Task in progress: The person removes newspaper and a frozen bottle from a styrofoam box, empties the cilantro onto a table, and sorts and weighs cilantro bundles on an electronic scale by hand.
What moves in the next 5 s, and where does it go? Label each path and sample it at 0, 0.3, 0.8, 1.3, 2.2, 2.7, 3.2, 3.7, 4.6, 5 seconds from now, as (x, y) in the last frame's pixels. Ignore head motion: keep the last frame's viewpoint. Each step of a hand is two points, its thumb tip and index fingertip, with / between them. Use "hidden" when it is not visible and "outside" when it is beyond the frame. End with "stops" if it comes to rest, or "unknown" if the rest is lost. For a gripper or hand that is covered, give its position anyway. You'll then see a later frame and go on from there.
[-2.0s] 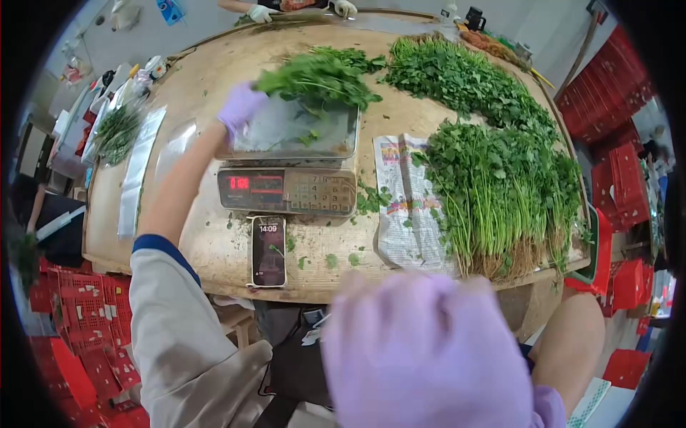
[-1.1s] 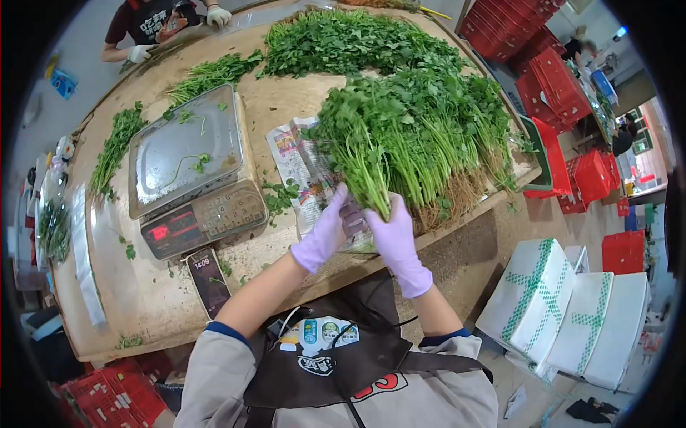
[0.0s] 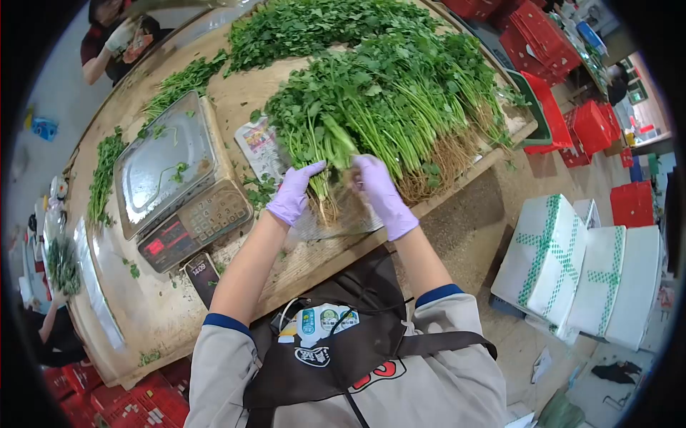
cilantro bunch: (309, 148) (304, 142) (301, 133) (308, 128) (153, 120) (153, 177) (136, 137) (97, 161) stops
cilantro bunch: hidden hidden hidden hidden hidden hidden (346, 131) (285, 151) (192, 124) (163, 161)
left hand: (322, 163)/(323, 158) (311, 171)/(307, 159) (318, 157)/(317, 158) (310, 167)/(311, 155) (130, 181)/(124, 156) (117, 209)/(106, 183) (96, 184)/(85, 178) (288, 184)/(307, 190) (196, 177)/(204, 172) (120, 195)/(112, 177)
right hand: (354, 157)/(349, 164) (325, 181)/(344, 168) (324, 163)/(329, 165) (324, 167)/(345, 139) (368, 130)/(365, 112) (381, 156)/(381, 148) (364, 173)/(374, 160) (316, 197)/(320, 184) (320, 231)/(319, 217) (345, 223)/(343, 214)

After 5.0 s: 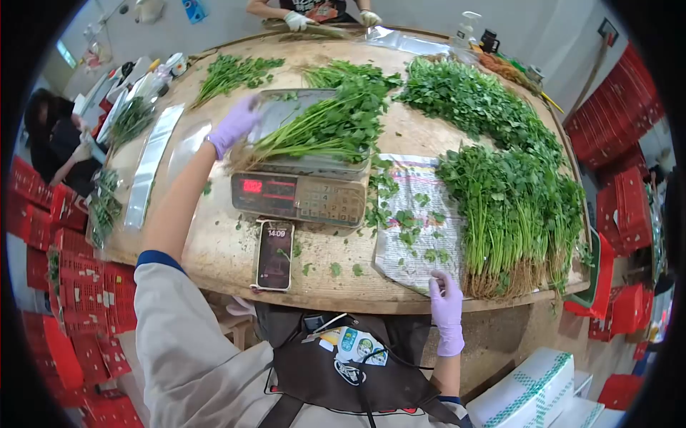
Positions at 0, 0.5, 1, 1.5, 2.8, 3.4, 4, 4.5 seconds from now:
cilantro bunch: (316, 128) (304, 114) (201, 133) stops
cilantro bunch: hidden hidden (476, 224) (436, 210) (361, 86) (307, 114) stops
small cilantro bunch: hidden hidden hidden hidden (458, 226) (425, 218) (436, 213) (500, 201)
left hand: (261, 121)/(261, 101) (260, 134)/(256, 115) (324, 183)/(324, 167) (432, 251)/(432, 246) (303, 140)/(302, 116) (410, 249)/(404, 249) (379, 190)/(372, 192) (251, 124)/(249, 119)
right hand: (432, 282)/(433, 274) (444, 279)/(451, 274) (467, 270)/(483, 275) (418, 270)/(428, 267) (460, 264)/(454, 262) (411, 258)/(411, 249) (457, 255)/(450, 256) (515, 253)/(508, 257)

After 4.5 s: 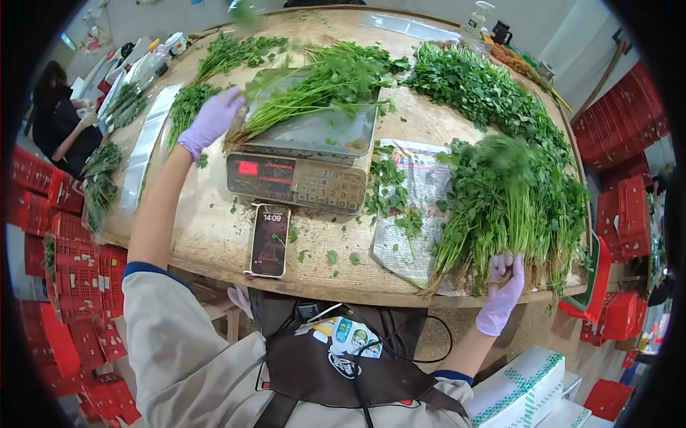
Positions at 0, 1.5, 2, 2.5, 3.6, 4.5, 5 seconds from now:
cilantro bunch: (308, 94) (285, 19) (254, 57) stops
cilantro bunch: hidden (459, 205) (439, 210) (421, 194) (321, 95) (366, 144) (368, 140)
left hand: (248, 104)/(246, 98) (224, 18)/outside (419, 247)/(423, 243) (422, 238)/(424, 232) (303, 129)/(295, 122) (367, 196)/(369, 174) (371, 196)/(361, 164)
right hand: (519, 253)/(512, 257) (463, 249)/(451, 253) (430, 257)/(456, 250) (442, 254)/(467, 241) (408, 243)/(410, 232) (365, 204)/(368, 210) (375, 202)/(374, 206)

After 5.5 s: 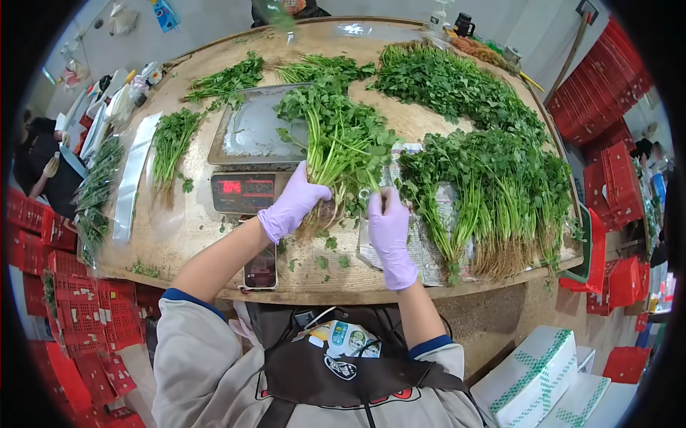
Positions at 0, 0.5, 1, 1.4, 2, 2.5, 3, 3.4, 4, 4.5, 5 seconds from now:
cilantro bunch: (336, 148) (333, 116) (273, 120) (282, 114) (224, 74) stops
cilantro sprig: (375, 171) (442, 156) (453, 207) hidden hidden hidden hidden hidden hidden hidden hidden
cilantro bunch: hidden hidden hidden (445, 208) (447, 211) (452, 202) (366, 153) (285, 114) (244, 111) (190, 195) (190, 195)
cilantro bunch: hidden hidden hidden hidden hidden hidden hidden hidden hidden (482, 209) (404, 209)
left hand: (332, 190)/(325, 163) (284, 149)/(284, 122) (222, 125)/(207, 101) (247, 147)/(241, 115) (262, 102)/(258, 85) (419, 263)/(426, 260) (362, 202)/(361, 198) (233, 141)/(223, 123) (210, 149)/(198, 134) (215, 217)/(202, 203) (407, 246)/(407, 246)
right hand: (372, 194)/(375, 199) (480, 180)/(471, 191) (470, 237)/(465, 246) (457, 247)/(455, 252) (445, 253)/(468, 244) (450, 246)/(466, 247) (414, 262)/(421, 255) (432, 261)/(436, 257) (467, 255)/(480, 255) (477, 250)/(484, 257) (405, 272)/(412, 287)

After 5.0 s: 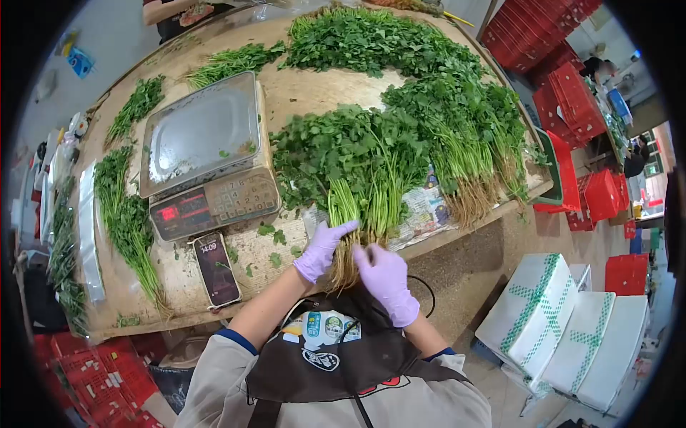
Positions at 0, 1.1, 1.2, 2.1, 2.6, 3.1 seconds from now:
cilantro bunch: (338, 182) (261, 113) (212, 96) (230, 109) (112, 87) (128, 100)
thick cilantro bunch: (384, 193) (368, 190) (375, 171) (361, 168) (370, 167) (374, 186)
left hand: (352, 219)/(354, 218) (208, 159)/(203, 127) (166, 151)/(161, 121) (209, 156)/(209, 127) (149, 90)/(145, 79) (339, 232)/(340, 225)
right hand: (356, 248)/(370, 260) (396, 212)/(387, 223) (400, 214)/(391, 224) (376, 219)/(369, 225) (361, 220)/(363, 229) (366, 233)/(391, 222)

